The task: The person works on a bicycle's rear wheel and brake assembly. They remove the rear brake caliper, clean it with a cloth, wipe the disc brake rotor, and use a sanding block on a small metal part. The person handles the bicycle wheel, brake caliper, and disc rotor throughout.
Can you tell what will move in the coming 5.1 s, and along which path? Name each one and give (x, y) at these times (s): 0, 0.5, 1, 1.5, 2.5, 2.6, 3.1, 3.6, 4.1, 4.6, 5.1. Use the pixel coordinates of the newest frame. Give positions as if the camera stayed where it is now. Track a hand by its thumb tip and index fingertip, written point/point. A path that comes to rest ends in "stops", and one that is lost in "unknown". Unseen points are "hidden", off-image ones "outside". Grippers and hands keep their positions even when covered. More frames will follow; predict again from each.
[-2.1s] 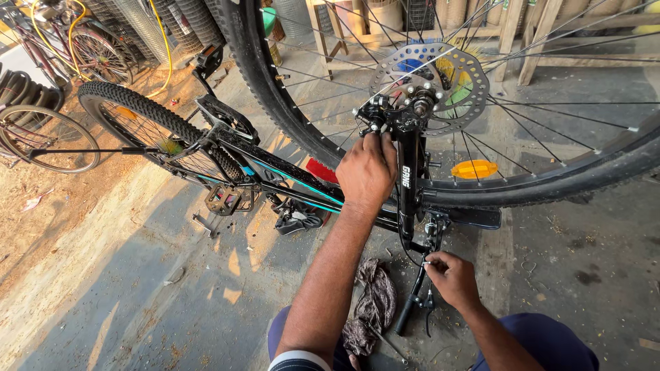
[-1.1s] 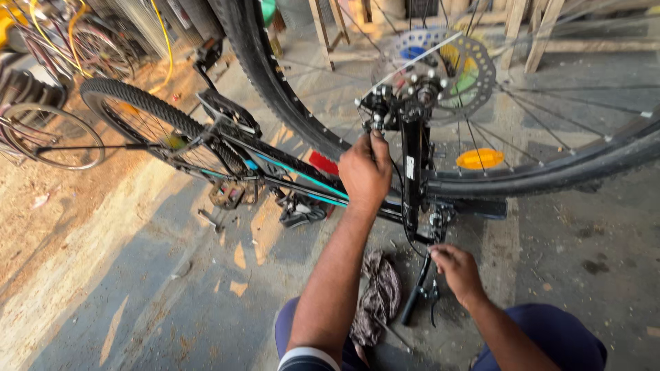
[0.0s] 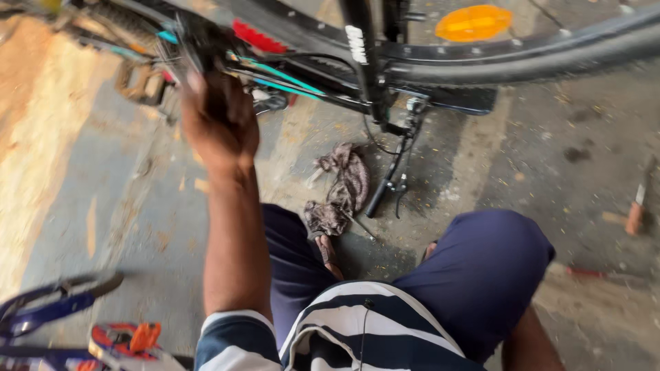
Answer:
black brake caliper with cable: (201, 52) (337, 197) (361, 193) (372, 190) (382, 198) (384, 197) (387, 194) (392, 188) (377, 186) (374, 196) (379, 193)
silver hex key: hidden hidden (351, 230) (351, 228) (352, 219) (359, 228) (356, 206) (370, 228) (403, 242) (414, 200) (418, 201)
left hand: (192, 77)/(207, 61) (330, 215)/(328, 186) (361, 210)/(344, 186) (363, 209)/(340, 178) (350, 193)/(390, 191) (350, 195)/(390, 190) (360, 196)/(388, 186) (370, 205)/(382, 174) (375, 214)/(365, 170) (393, 223)/(359, 161) (394, 207)/(368, 174)
right hand: (482, 236)/(485, 242) (501, 238)/(501, 241) (585, 203)/(581, 199) (375, 212)/(384, 191) (413, 198)/(386, 198) (405, 198)/(381, 199) (360, 225)/(365, 213) (374, 244)/(374, 237) (399, 255)/(412, 216) (407, 199)/(429, 197) (408, 201)/(420, 198)

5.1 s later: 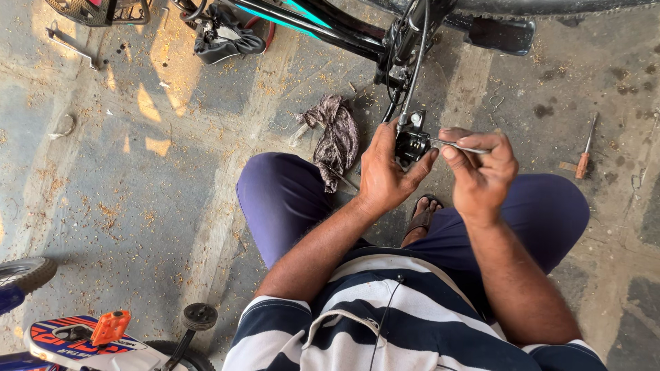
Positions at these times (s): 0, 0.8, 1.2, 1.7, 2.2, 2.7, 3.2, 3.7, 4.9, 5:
silver hex key: (461, 146) (433, 144) (434, 142) (435, 142) (434, 143) (435, 143) (440, 150) (442, 160) (435, 156) (438, 156)
left hand: (432, 155)/(404, 119) (418, 148)/(395, 114) (417, 146)/(395, 114) (421, 147)/(399, 116) (419, 148)/(397, 114) (423, 149)/(394, 110) (433, 158)/(437, 126) (422, 162)/(429, 124) stops
right hand: (447, 147)/(465, 143) (442, 159)/(443, 146) (436, 156)/(442, 148) (443, 149)/(446, 147) (438, 155)/(445, 150) (435, 148)/(443, 145) (444, 153)/(450, 154) (439, 169)/(438, 160) (439, 167)/(443, 166) (437, 167)/(443, 155)

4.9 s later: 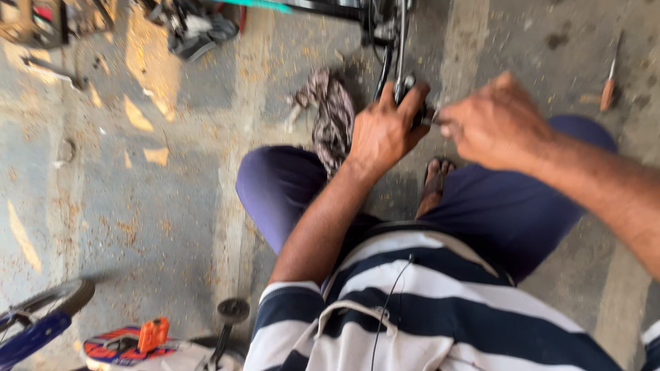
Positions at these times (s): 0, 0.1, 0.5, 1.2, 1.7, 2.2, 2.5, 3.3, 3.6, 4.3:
black brake caliper with cable: (415, 105) (416, 105) (414, 104) (407, 99) (402, 105) (395, 107) (396, 112) (373, 125) (356, 129) (320, 133)
silver hex key: (436, 120) (439, 119) (438, 119) (425, 108) (434, 106) (443, 104) (452, 104) (476, 127) (542, 148) (522, 174)
black caliper half with pad: hidden hidden hidden hidden hidden hidden (414, 110) (454, 122) (531, 127) (508, 175)
left hand: (426, 125)/(424, 85) (424, 126)/(424, 85) (425, 125)/(423, 85) (426, 115)/(415, 76) (422, 118)/(409, 82) (419, 128)/(410, 82) (426, 136)/(414, 86) (345, 131)/(382, 100) (317, 121)/(363, 103) (249, 132)/(323, 117)
right hand: (442, 131)/(447, 129) (440, 132)/(445, 117) (440, 130)/(447, 120) (429, 112)/(426, 105) (441, 119)/(438, 106) (411, 109)/(403, 99) (425, 101)/(411, 97) (474, 113)/(437, 111) (566, 114)/(514, 109) (527, 157)/(505, 160)

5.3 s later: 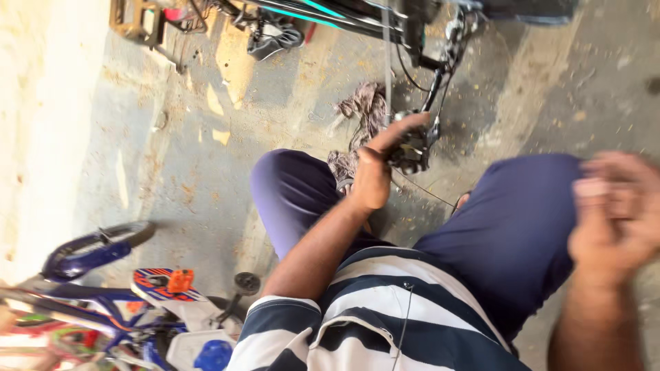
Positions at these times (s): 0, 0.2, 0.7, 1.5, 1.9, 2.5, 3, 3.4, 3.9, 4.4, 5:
black brake caliper with cable: (409, 147) (406, 151) (396, 144) (397, 148) (394, 144) (341, 135) (340, 122) (378, 132) (399, 123) (394, 119) (383, 118)
small brake pad: hidden hidden (405, 150) outside hidden hidden hidden hidden hidden hidden hidden
patterned brown cloth rag: (361, 124) (361, 124) (361, 124) (361, 124) (361, 124) (361, 124) (361, 124) (377, 113) (433, 138) (380, 148) (366, 138)
left hand: (358, 154)/(421, 121) (358, 158)/(426, 115) (357, 156)/(424, 114) (336, 126)/(414, 121) (331, 121)/(409, 114) (285, 117)/(367, 102) (298, 117)/(363, 93) (349, 114)/(395, 109) (375, 111)/(414, 103) (369, 115)/(401, 99) (357, 110)/(389, 95)
right hand: (591, 178)/(609, 161) (437, 172)/(450, 147) (411, 160)/(418, 136) outside (549, 211)/(563, 202) (567, 138)/(584, 109) (380, 148)/(387, 132) (400, 112)/(399, 103) (379, 150)/(382, 147) (381, 138)/(391, 141) (366, 135)/(372, 115)

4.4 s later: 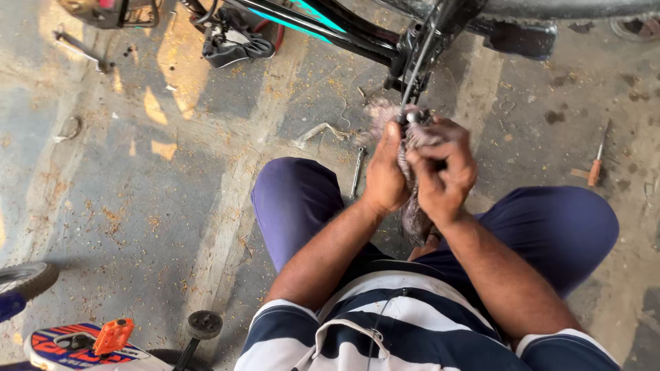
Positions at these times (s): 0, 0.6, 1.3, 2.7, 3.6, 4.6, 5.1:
black brake caliper with cable: (412, 129) (404, 128) (405, 139) (423, 142) (418, 147) (412, 149) (435, 147)
patterned brown cloth rag: (415, 155) (401, 135) (402, 162) (402, 148) (416, 176) (422, 172) (457, 191)
left hand: (389, 124)/(417, 111) (379, 119)/(408, 107) (384, 120)/(412, 116) (400, 125)/(421, 130) (389, 148)/(407, 139) (363, 121)/(412, 135) (410, 183)/(429, 105)
right hand: (415, 145)/(429, 147) (407, 141)/(414, 121) (419, 152)/(428, 145) (429, 152)/(423, 142) (431, 156)/(423, 152) (446, 146)/(445, 130) (454, 131)/(445, 132)

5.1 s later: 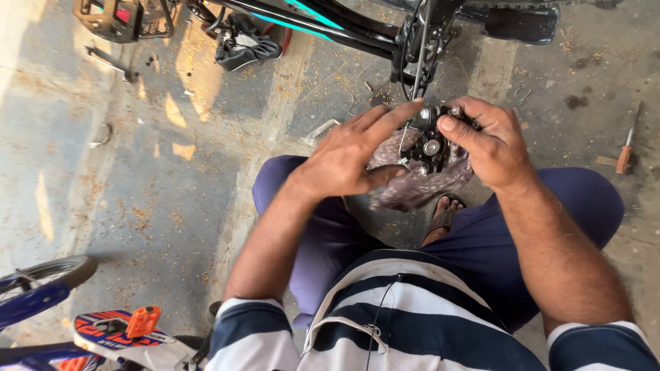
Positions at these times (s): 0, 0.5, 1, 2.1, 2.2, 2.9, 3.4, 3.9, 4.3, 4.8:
black brake caliper with cable: (429, 139) (431, 141) (432, 143) (413, 141) (413, 141) (409, 142) (413, 142) (410, 143) (403, 144) (405, 146)
patterned brown cloth rag: (423, 181) (432, 175) (434, 174) (464, 113) (449, 114) (438, 150) (430, 162) (432, 148) (419, 164) (422, 166)
left hand: (402, 176)/(413, 98) (410, 169)/(421, 103) (410, 167)/(426, 103) (421, 163)/(401, 119) (416, 161)/(395, 112) (421, 163)/(384, 107) (417, 167)/(389, 105) (424, 170)/(396, 110) (408, 168)/(413, 138) (398, 169)/(406, 144)
right hand: (446, 123)/(438, 124) (441, 123)/(435, 124) (441, 124)/(435, 126) (426, 160)/(422, 143) (411, 162)/(409, 141) (446, 155)/(438, 149) (414, 162)/(408, 149) (432, 170)/(425, 152) (427, 170)/(422, 148) (420, 174)/(415, 152)

